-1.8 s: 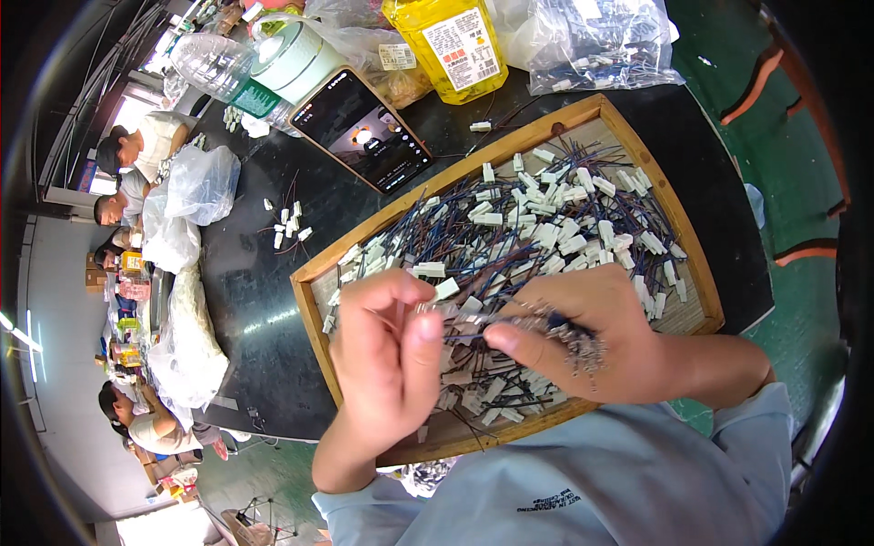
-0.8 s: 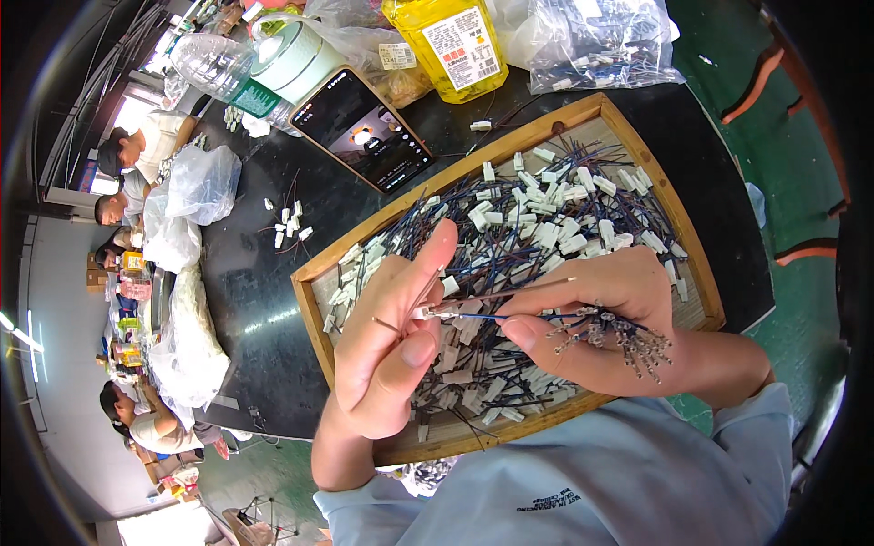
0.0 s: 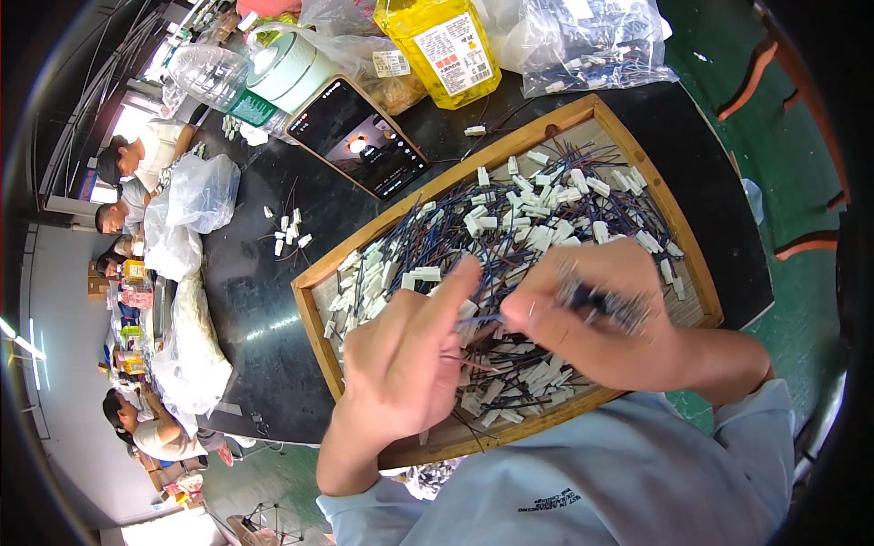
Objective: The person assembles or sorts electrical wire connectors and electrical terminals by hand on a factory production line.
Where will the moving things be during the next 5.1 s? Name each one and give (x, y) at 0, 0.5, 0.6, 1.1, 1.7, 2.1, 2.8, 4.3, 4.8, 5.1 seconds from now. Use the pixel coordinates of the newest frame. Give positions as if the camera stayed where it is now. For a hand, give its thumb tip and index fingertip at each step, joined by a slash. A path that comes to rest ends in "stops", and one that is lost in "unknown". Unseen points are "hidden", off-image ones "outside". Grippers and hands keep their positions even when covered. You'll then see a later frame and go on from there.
bundle of blue wires with metal terminals: (595, 300) (626, 222) (631, 217) (572, 297) (586, 318) (585, 303) (605, 280) (593, 314) (602, 302) (591, 302)
white connector with brown wire: hidden (356, 327) (352, 316) (376, 283) (449, 342) (425, 336) hidden hidden hidden hidden
white connector with brown wire: hidden hidden hidden hidden hidden hidden hidden (460, 344) (462, 334) (480, 341)
left hand: (445, 329)/(466, 263) (306, 285)/(365, 301) (309, 265)/(354, 307) (342, 273)/(381, 246) (436, 339)/(440, 325) (397, 326)/(395, 297) (461, 317)/(459, 279) (462, 346)/(475, 318) (439, 340)/(453, 310) (465, 345)/(475, 321)
right hand: (520, 329)/(525, 311) (541, 239)/(538, 224) (575, 205)/(557, 206) (517, 323)/(521, 313) (513, 349)/(516, 335) (518, 335)/(536, 314) (521, 303)/(530, 294) (521, 344)/(537, 332) (529, 336)/(545, 329) (516, 344)/(525, 339)

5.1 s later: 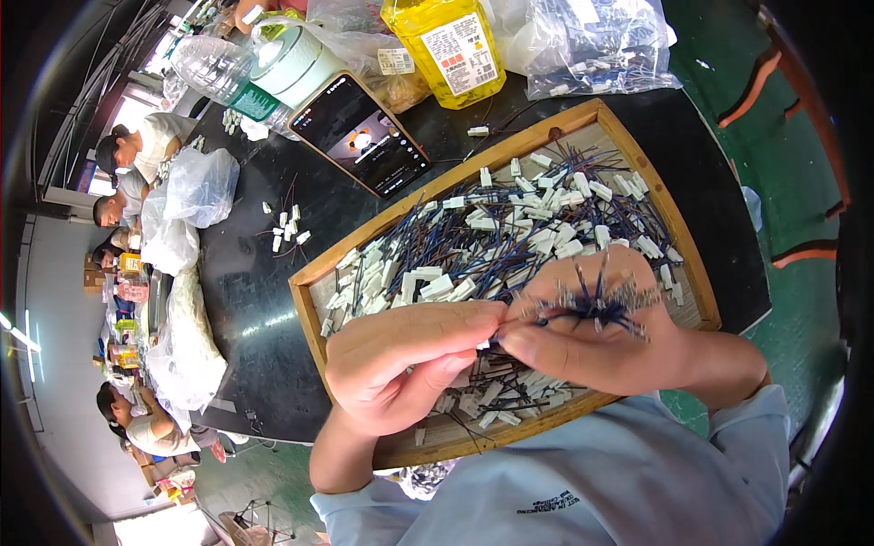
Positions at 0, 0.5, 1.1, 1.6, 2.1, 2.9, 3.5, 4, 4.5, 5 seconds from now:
bundle of blue wires with metal terminals: (595, 306) (687, 224) (686, 206) (641, 233) (629, 265) (613, 269) (614, 280) stops
left hand: (468, 346)/(479, 323) (498, 307)/(478, 237) (226, 237)/(235, 222) (280, 214)/(269, 226) (267, 249)/(255, 226) (249, 249)/(248, 250) (244, 263)/(233, 276) (266, 268)/(251, 285) (259, 286)/(249, 296) (252, 234)/(247, 241)
right hand: (520, 347)/(529, 342) (659, 189)/(633, 266) (672, 162)/(637, 199) (591, 223)/(595, 288) (565, 261)/(572, 316) (550, 269)/(558, 316) (547, 289)/(552, 321) stops

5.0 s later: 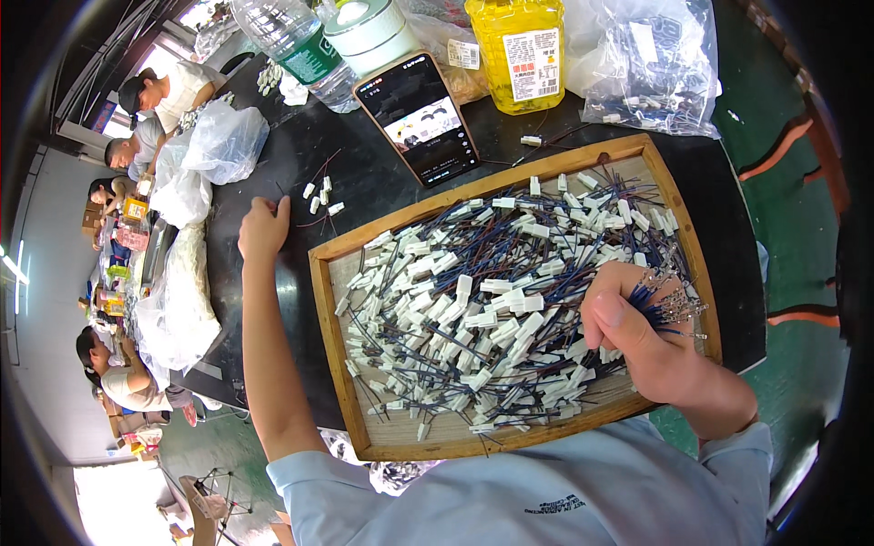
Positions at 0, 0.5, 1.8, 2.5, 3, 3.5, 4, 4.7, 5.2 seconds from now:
bunch of white connectors with brown wires: (320, 197) (320, 197) (269, 216) (297, 216) (319, 216) (295, 227) (292, 231) (277, 203) (296, 170)
left hand: (272, 201)/(264, 207) (283, 178)/(283, 177) (263, 201)/(272, 205) (283, 192)/(291, 187) (318, 222)/(319, 211) (288, 235)/(287, 231) (293, 222)/(280, 245) (292, 204)/(297, 205) (306, 181)/(303, 180)

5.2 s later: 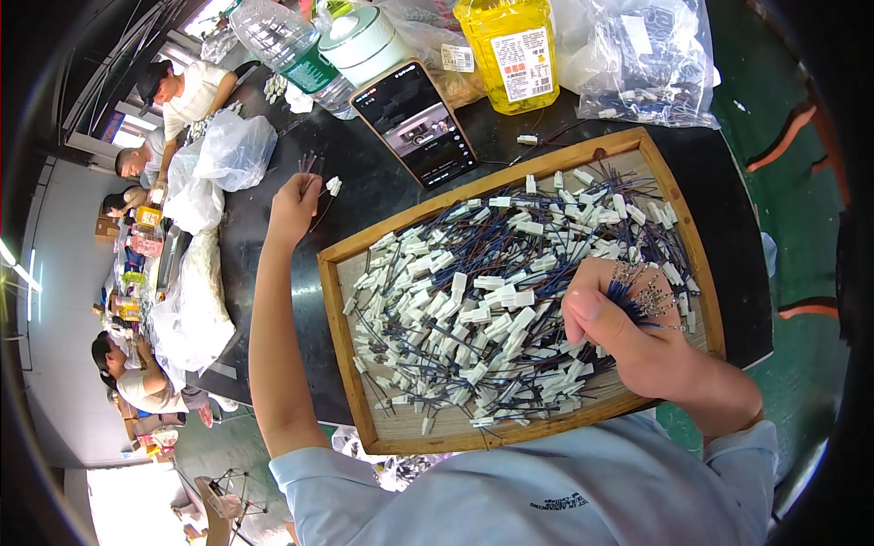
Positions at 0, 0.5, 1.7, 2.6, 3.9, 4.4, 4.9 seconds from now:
bunch of white connectors with brown wires: (306, 175) (290, 193) hidden hidden (325, 189) (262, 226) (270, 219)
left hand: (316, 185)/(314, 184) (289, 168)/(297, 172) (239, 220)/(248, 231) (252, 234)/(263, 250) (330, 206)/(317, 210) (259, 214)/(263, 211) (261, 205)/(272, 201)

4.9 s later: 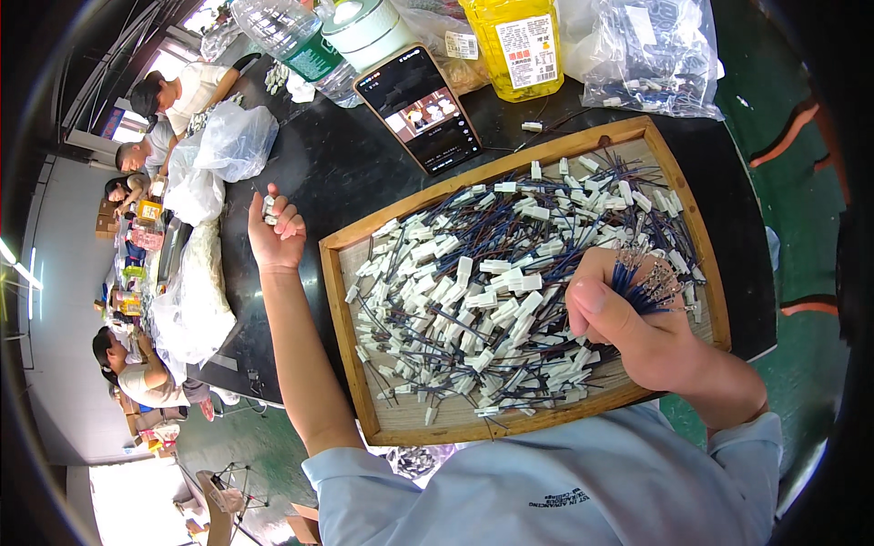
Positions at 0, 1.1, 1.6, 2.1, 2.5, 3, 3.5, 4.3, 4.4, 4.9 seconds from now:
bundle of blue wires with metal terminals: (639, 287) (650, 312) (640, 319) (611, 339) (655, 291) (644, 292) (620, 317) (609, 332) (604, 335) (631, 304)
bunch of white connectors with brown wires: (269, 209) (419, 263) (435, 285) (475, 319) (407, 278) (434, 295) (485, 360) (507, 370) (508, 370) (500, 356)
white connector with brown wire: hidden (466, 282) (485, 318) (516, 333) (465, 296) (482, 298) hidden hidden hidden hidden
left hand: (260, 195)/(271, 191) (441, 275)/(463, 269) (462, 307)/(466, 297) (513, 335)/(503, 319) (437, 284)/(455, 281) (466, 292)/(472, 228) (492, 334)/(542, 258) (490, 342)/(547, 266) (492, 341)/(547, 267) (534, 353)/(541, 272)
right hand: (580, 291)/(583, 323) (566, 330)/(576, 319) (563, 332)/(561, 306) (555, 349)/(546, 316) (568, 301)/(567, 284) (581, 298)/(580, 293) (555, 339)/(571, 325) (559, 355)/(557, 340) (555, 359)/(553, 343) (557, 324)/(563, 326)

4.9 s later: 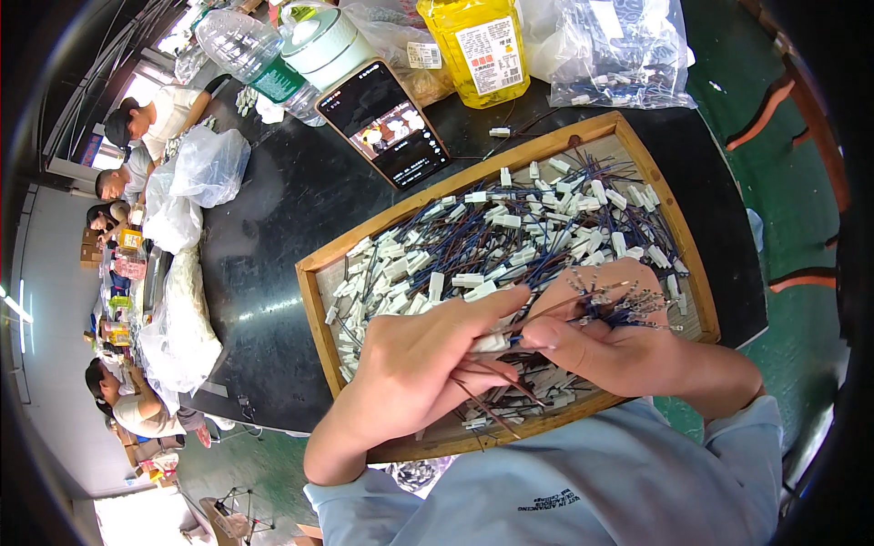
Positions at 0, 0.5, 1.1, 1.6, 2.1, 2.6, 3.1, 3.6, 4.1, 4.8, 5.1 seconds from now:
bundle of blue wires with metal terminals: (609, 308) (603, 312) (626, 297) (637, 256) (665, 234) (670, 219) (651, 216) (658, 225) (615, 251) (613, 307) (633, 319)
bunch of white connectors with brown wires: (478, 371) (473, 383) (432, 358) (269, 249) (272, 234) (273, 238) (281, 235) (289, 236) (261, 254) (275, 243) (403, 290)
white connector with brown wire: (489, 343) (499, 333) (445, 311) hidden hidden hidden hidden hidden hidden hidden hidden
left hand: (513, 365)/(513, 284) (505, 346)/(489, 311) (443, 320)/(416, 303) (254, 208)/(277, 238) (259, 208)/(277, 225) (253, 211)/(272, 227) (269, 211)/(284, 216) (286, 214)/(301, 225) (242, 230)/(257, 237) (250, 229)/(275, 214) (423, 300)/(436, 292)
right hand: (533, 335)/(540, 336) (531, 342)/(556, 348) (548, 308)/(553, 293) (546, 285)/(546, 246) (601, 231)/(591, 236) (647, 187)/(625, 237) (635, 189)/(591, 215) (638, 198)/(586, 222) (581, 246)/(571, 285) (542, 339)/(541, 332) (545, 343)/(533, 319)

